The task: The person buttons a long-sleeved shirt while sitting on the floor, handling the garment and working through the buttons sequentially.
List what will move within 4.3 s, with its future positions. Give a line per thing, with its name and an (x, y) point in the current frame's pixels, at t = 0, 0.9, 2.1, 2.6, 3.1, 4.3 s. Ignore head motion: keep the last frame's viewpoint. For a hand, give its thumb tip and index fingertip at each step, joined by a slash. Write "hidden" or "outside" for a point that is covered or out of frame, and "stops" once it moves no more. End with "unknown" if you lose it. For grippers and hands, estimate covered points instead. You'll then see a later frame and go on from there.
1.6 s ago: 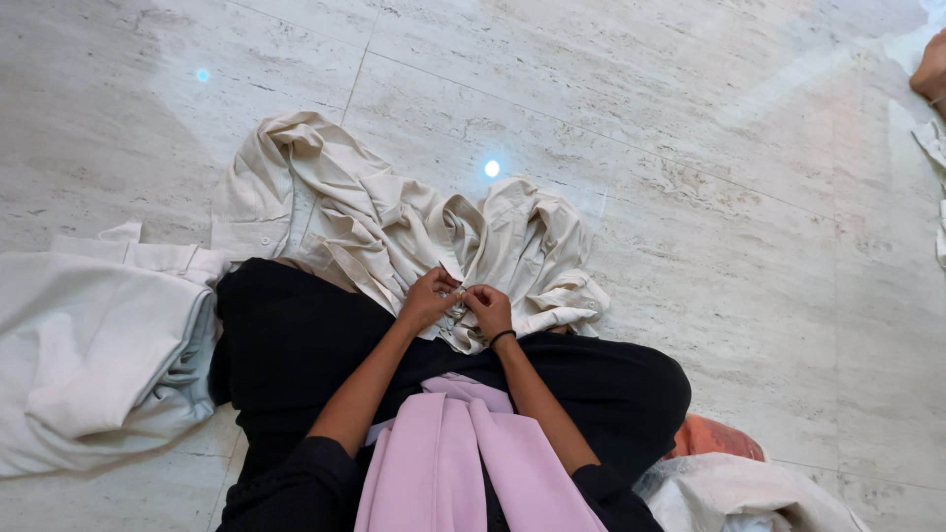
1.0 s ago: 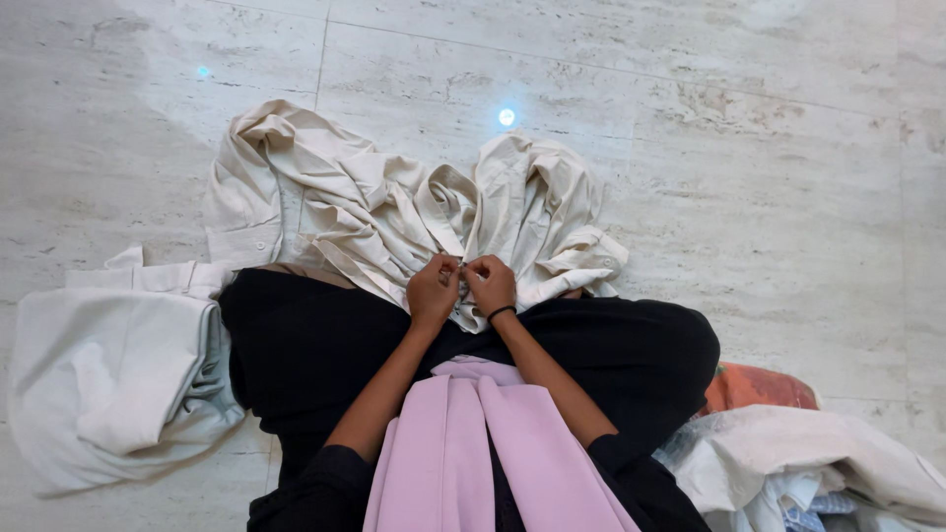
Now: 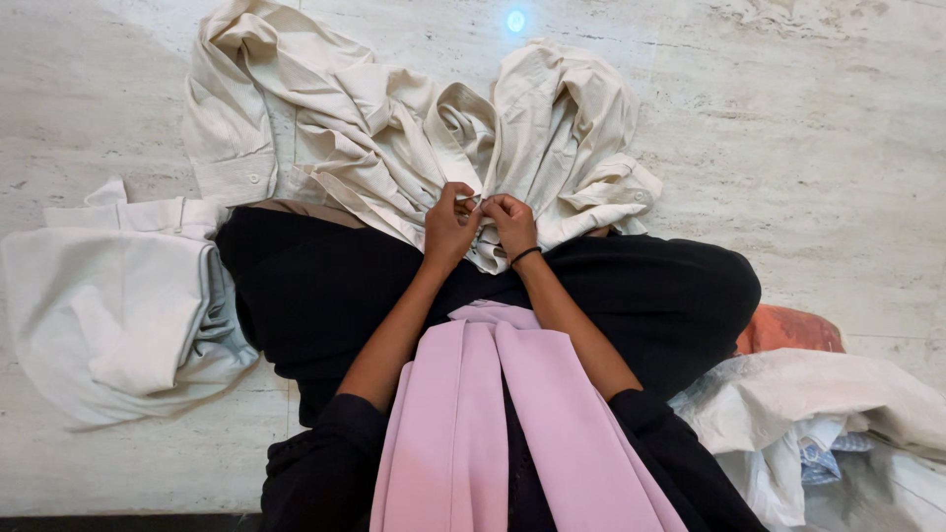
cream long-sleeved button-up shirt: (451, 148) (448, 143) (453, 151) (455, 152) (453, 146) (481, 97)
left hand: (480, 207)/(472, 194) (482, 208)/(487, 196) (486, 216)/(486, 205) (489, 215)/(490, 197) (487, 209)/(487, 193) (419, 23)/outside
right hand: (487, 204)/(483, 206) (492, 196)/(488, 202) (497, 200)/(498, 213) (496, 202)/(496, 210) (495, 204)/(487, 191) (590, 42)/(630, 0)

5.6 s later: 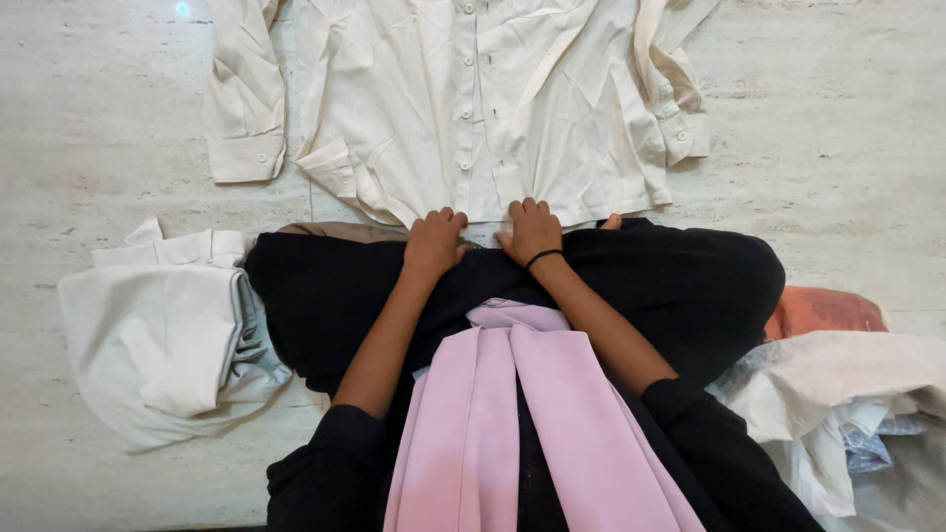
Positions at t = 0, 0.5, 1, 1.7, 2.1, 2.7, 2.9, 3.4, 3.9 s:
left hand: (465, 250)/(461, 228) (463, 225)/(457, 223) (474, 244)/(463, 245) (464, 185)/(457, 172) (472, 194)/(463, 192) (476, 200)/(472, 196) stops
right hand: (497, 230)/(511, 213) (511, 227)/(510, 218) (506, 241)/(507, 241) (480, 191)/(491, 178) (500, 186)/(501, 183) (484, 199)/(482, 198) (479, 202)/(482, 199) (481, 203)/(481, 199) (489, 196)/(482, 202)

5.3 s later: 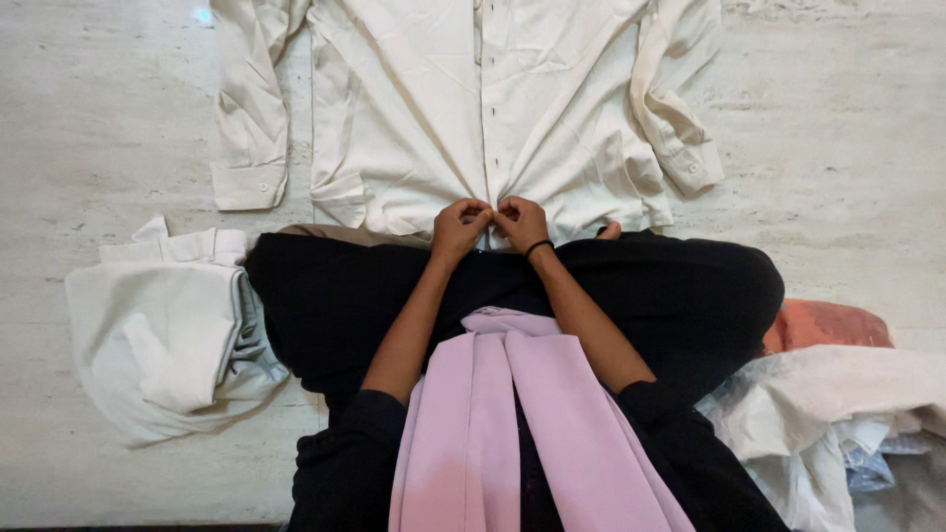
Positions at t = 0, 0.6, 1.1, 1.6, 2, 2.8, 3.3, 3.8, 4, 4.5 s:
cream long-sleeved button-up shirt: (485, 86) (481, 104) stops

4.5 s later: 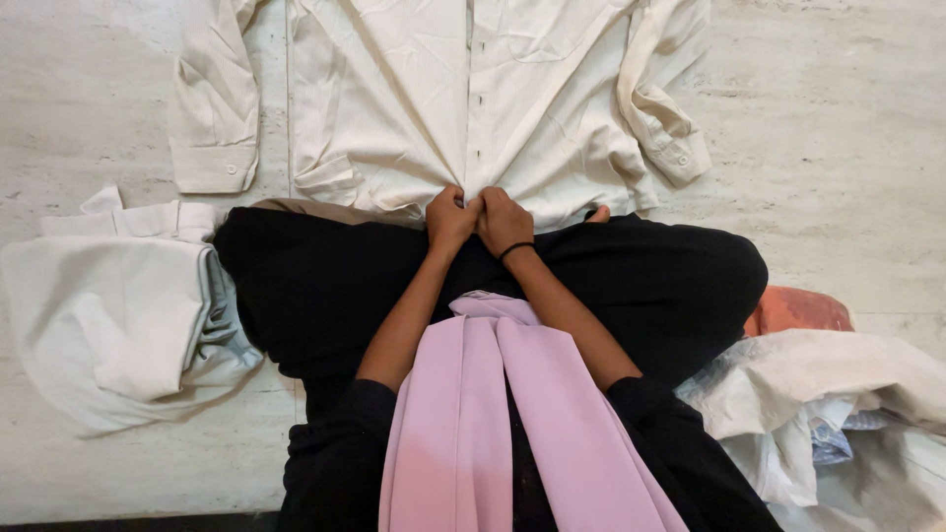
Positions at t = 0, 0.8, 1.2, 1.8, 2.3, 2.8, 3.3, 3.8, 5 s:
cream long-sleeved button-up shirt: (473, 86) (475, 91) (474, 104) (480, 130) (482, 135) (481, 120) (483, 114) (489, 103) (482, 83)
left hand: (477, 199)/(464, 201) (477, 201)/(464, 181) (475, 202)/(470, 188) (478, 170)/(477, 154) (475, 175)/(472, 171) (470, 180)/(470, 172) (485, 188)/(483, 183) (480, 185)/(477, 181) (479, 209)/(477, 202)
right hand: (481, 204)/(483, 200) (483, 202)/(484, 202) (472, 163)/(483, 157) (502, 174)/(502, 172) (498, 179)/(499, 176) (501, 179)/(501, 176) (492, 186)/(491, 182) (489, 188)/(485, 184) (498, 192)/(489, 204)

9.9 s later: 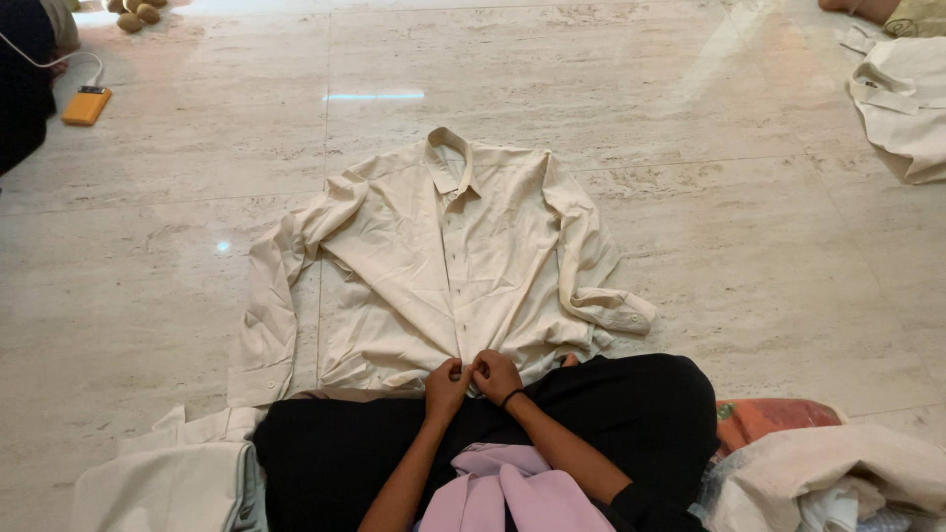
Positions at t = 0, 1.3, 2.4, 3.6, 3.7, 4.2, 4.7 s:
cream long-sleeved button-up shirt: (451, 273) (455, 268) (468, 275) (460, 284) (456, 284) (459, 290) (454, 295)
left hand: (469, 366)/(461, 362) (476, 357)/(468, 346) (471, 326)/(467, 318) (470, 358)/(464, 350) (471, 360)/(468, 355) (469, 370)/(467, 364) (472, 377)/(467, 368)
right hand: (472, 370)/(477, 368) (487, 355)/(485, 358) (498, 321)/(503, 331) (484, 351)/(485, 350) (482, 357)/(481, 356) (492, 360)/(482, 361) (483, 363)/(479, 358)

